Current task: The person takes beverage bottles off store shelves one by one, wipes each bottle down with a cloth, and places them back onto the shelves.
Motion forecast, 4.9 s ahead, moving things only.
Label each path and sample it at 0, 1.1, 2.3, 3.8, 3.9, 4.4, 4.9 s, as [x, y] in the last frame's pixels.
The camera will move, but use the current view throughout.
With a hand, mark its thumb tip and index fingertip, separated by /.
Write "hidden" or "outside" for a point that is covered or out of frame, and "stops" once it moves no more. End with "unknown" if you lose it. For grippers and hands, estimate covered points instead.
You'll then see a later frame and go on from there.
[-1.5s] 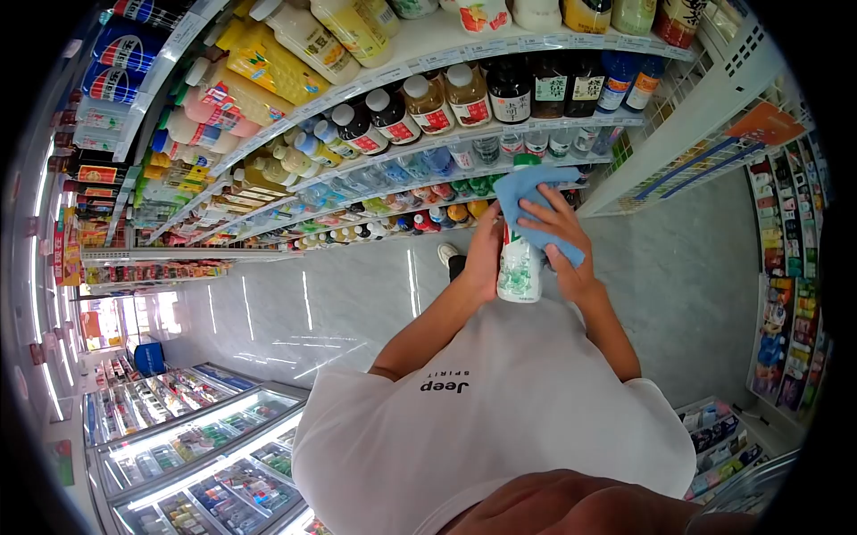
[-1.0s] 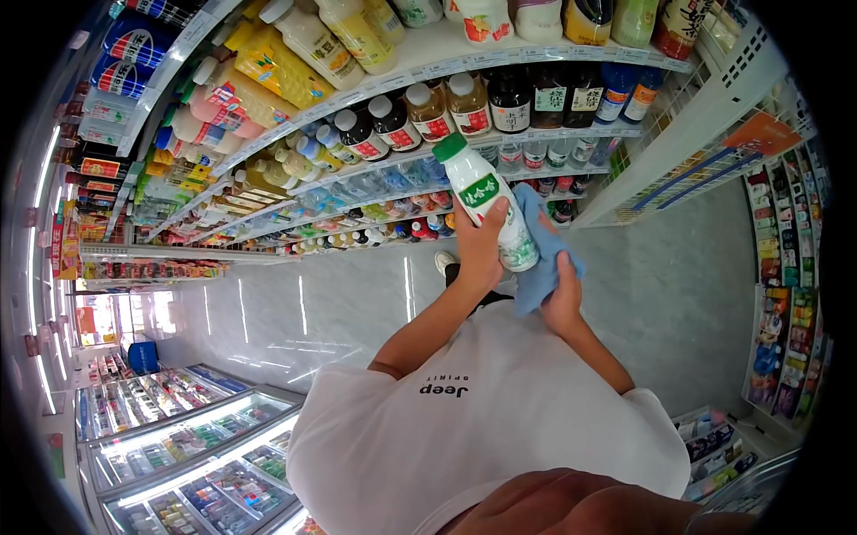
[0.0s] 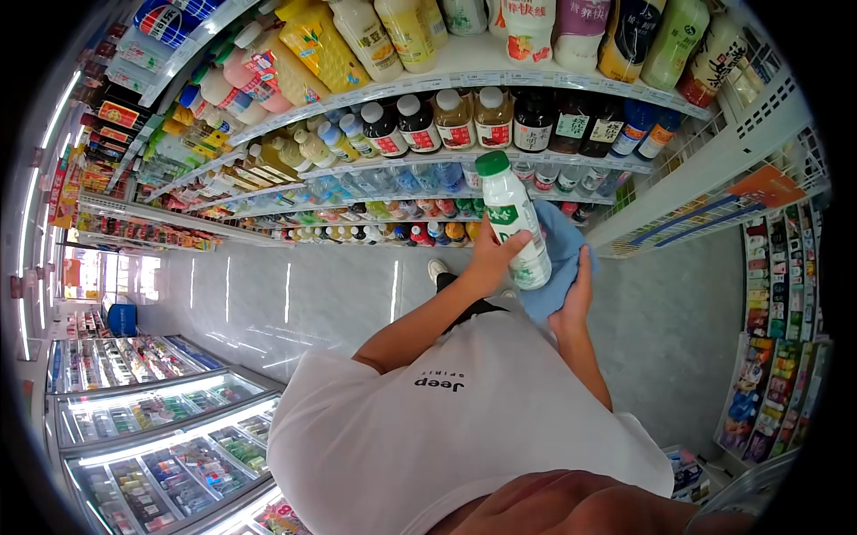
blue cleaning cloth: [556, 261] [586, 217] [545, 262] hidden [541, 267] stops
white AD milk bottle with green cap: [513, 222] [545, 256] [440, 37] outside outside [460, 7] [460, 7]
left hand: [528, 236]/[518, 210] [553, 257]/[558, 249] [483, 67]/[416, 28] [487, 32]/outside [486, 33]/outside [478, 46]/[426, 12] [404, 12]/outside
right hand: [586, 246]/[560, 228] [615, 221]/[594, 194] [584, 241]/[560, 233] unknown

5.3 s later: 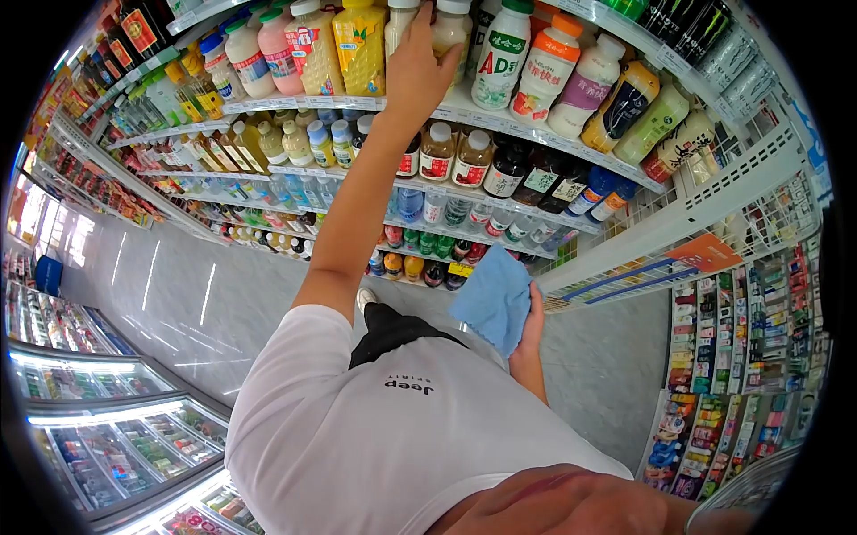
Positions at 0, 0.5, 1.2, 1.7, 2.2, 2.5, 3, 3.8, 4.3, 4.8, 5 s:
blue cleaning cloth: [492, 297] [490, 296] [490, 297] [523, 259] [517, 236] [503, 247] [492, 277] [485, 282] [513, 242] [482, 282] [496, 257]
yellow-label drink bottle with white cap: [451, 40] [445, 51] [421, 74] [470, 249] [480, 285] [478, 291] [492, 235] [482, 236] [482, 287] [482, 242] [480, 289]
left hand: [461, 47]/[425, 1] [465, 62]/[432, 21] [428, 82]/[401, 49] [460, 210]/[494, 218] [477, 241]/[498, 253] [474, 234]/[504, 242] [475, 218]/[501, 225] [469, 218]/[490, 226] [479, 234]/[500, 241] [469, 221]/[495, 234] [470, 235]/[497, 240]

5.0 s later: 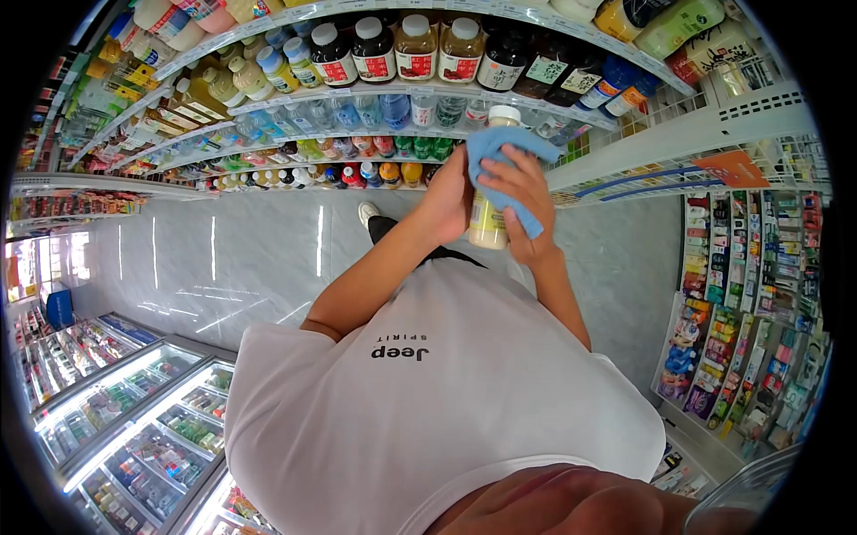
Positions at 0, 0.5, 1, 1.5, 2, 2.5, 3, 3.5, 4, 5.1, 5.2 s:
blue cleaning cloth: [506, 167] [497, 170] [521, 170] [527, 161] [494, 198] [547, 161] [521, 156] [499, 196] [566, 152] [539, 167] [526, 195]
yellow-label drink bottle with white cap: [490, 203] [478, 211] [492, 201] [489, 191] [491, 147] [502, 188] [491, 192] [484, 143] [496, 197] [489, 167] [474, 147]
left hand: [469, 140]/[504, 143] [462, 139]/[502, 145] [480, 147]/[503, 146] [481, 142]/[500, 131] [465, 130]/[505, 143] [499, 155]/[510, 139] [477, 147]/[495, 137] [471, 126]/[489, 125] [485, 160]/[518, 172] [481, 142]/[496, 143] [462, 126]/[476, 120]
right hand: [505, 205]/[486, 179] [492, 216]/[471, 192] [516, 206]/[496, 178] [536, 175]/[512, 147] [497, 242]/[470, 222] [556, 168]/[531, 137] [512, 193]/[489, 169] [499, 242]/[477, 216] [612, 149]/[583, 113] [573, 150]/[550, 127] [562, 168]/[531, 149]

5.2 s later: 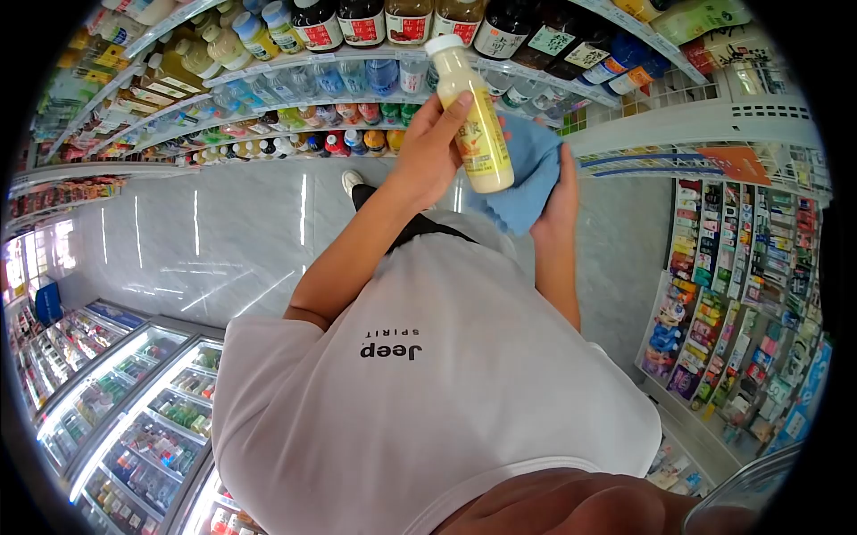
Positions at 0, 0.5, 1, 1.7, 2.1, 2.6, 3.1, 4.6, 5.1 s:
blue cleaning cloth: [525, 171] [483, 193] [490, 213] [483, 189] [495, 197] [494, 195] stops
yellow-label drink bottle with white cap: [473, 118] [537, 174] [524, 193] [494, 122] outside outside outside outside outside
left hand: [461, 95]/[476, 89] [533, 205]/[532, 148] [525, 220]/[530, 176] [506, 156]/[488, 92] outside unknown
right hand: [565, 145]/[532, 123] [534, 175]/[509, 156] [527, 190]/[505, 178] [516, 165]/[493, 157] [532, 177]/[506, 168] [530, 171]/[503, 164] stops

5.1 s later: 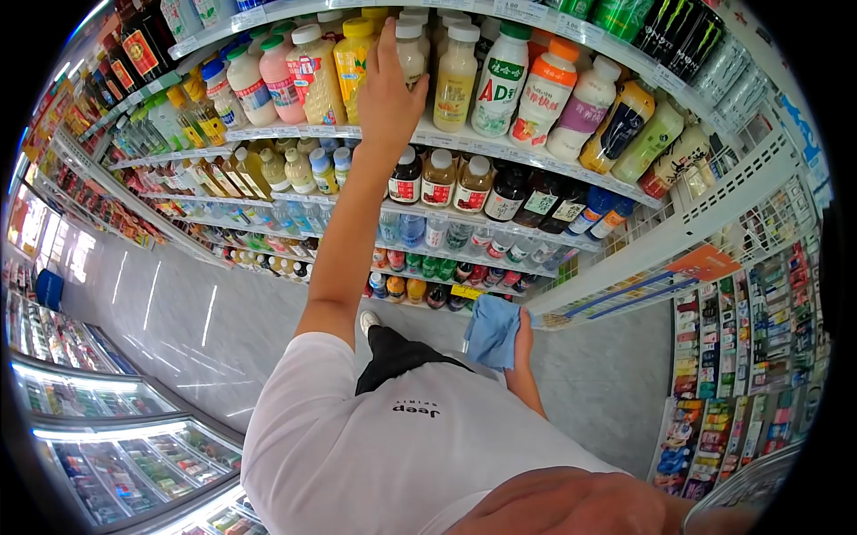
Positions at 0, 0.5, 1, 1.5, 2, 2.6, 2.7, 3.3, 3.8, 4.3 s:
blue cleaning cloth: [491, 332] [549, 306] [611, 397] [624, 355] [600, 313] [539, 360] [537, 357] [521, 344] [514, 331] [539, 275]
cream soy milk bottle with white cap: [410, 58] [405, 71] [405, 81] [398, 82] [389, 80] [609, 241] [643, 279] [603, 312] [509, 265] [486, 301]
left hand: [430, 76]/[387, 25] [428, 82]/[382, 35] [431, 90]/[377, 44] [425, 91]/[372, 49] [424, 96]/[378, 63] [615, 306]/[657, 283] [612, 336]/[653, 316] [605, 393]/[637, 370] [505, 283]/[516, 238] [480, 267]/[507, 279]
right hand: [523, 310]/[501, 305] [545, 285]/[539, 292] [571, 473]/[576, 412] [677, 415]/[659, 367] [618, 272]/[606, 301] [573, 299]/[566, 313] [565, 300]/[558, 312] [545, 307]/[538, 311] [536, 309]/[526, 306] [541, 293]/[543, 260]

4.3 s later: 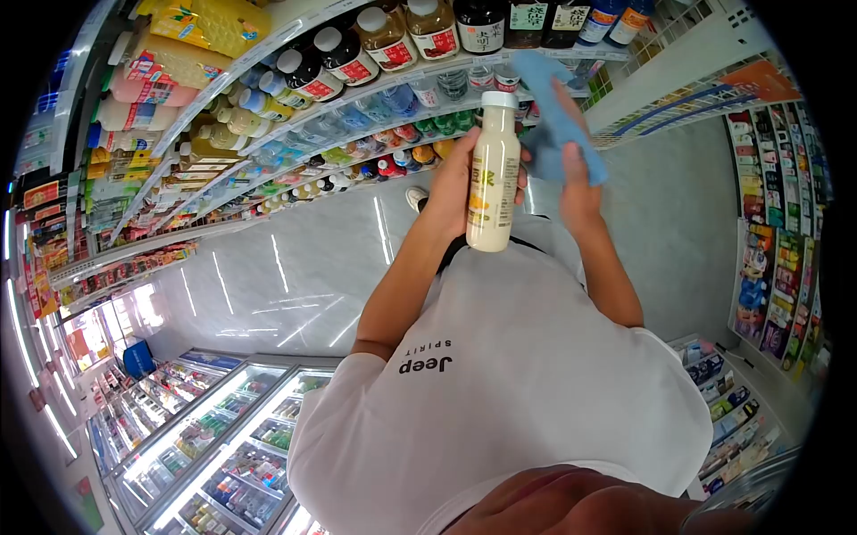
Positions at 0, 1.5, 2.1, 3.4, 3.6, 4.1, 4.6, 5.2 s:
blue cleaning cloth: [556, 118] [507, 121] [505, 190] [523, 123] [507, 133] [507, 170] [503, 166] [520, 124]
cream soy milk bottle with white cap: [493, 174] [507, 184] [474, 140] [509, 188] [503, 193] [496, 158] [481, 135] [508, 182]
left hand: [473, 127]/[517, 129] [460, 117]/[502, 112] [439, 106]/[489, 119] [477, 128]/[516, 132] [462, 124]/[510, 124] [462, 128]/[513, 137] [441, 123]/[495, 118] [468, 122]/[507, 119]
right hand: [566, 144]/[554, 94] [511, 158]/[489, 136] [519, 244]/[491, 221] [531, 158]/[506, 125] [520, 173]/[489, 148] [519, 217]/[492, 187] [518, 216]/[485, 192] [534, 148]/[502, 119]

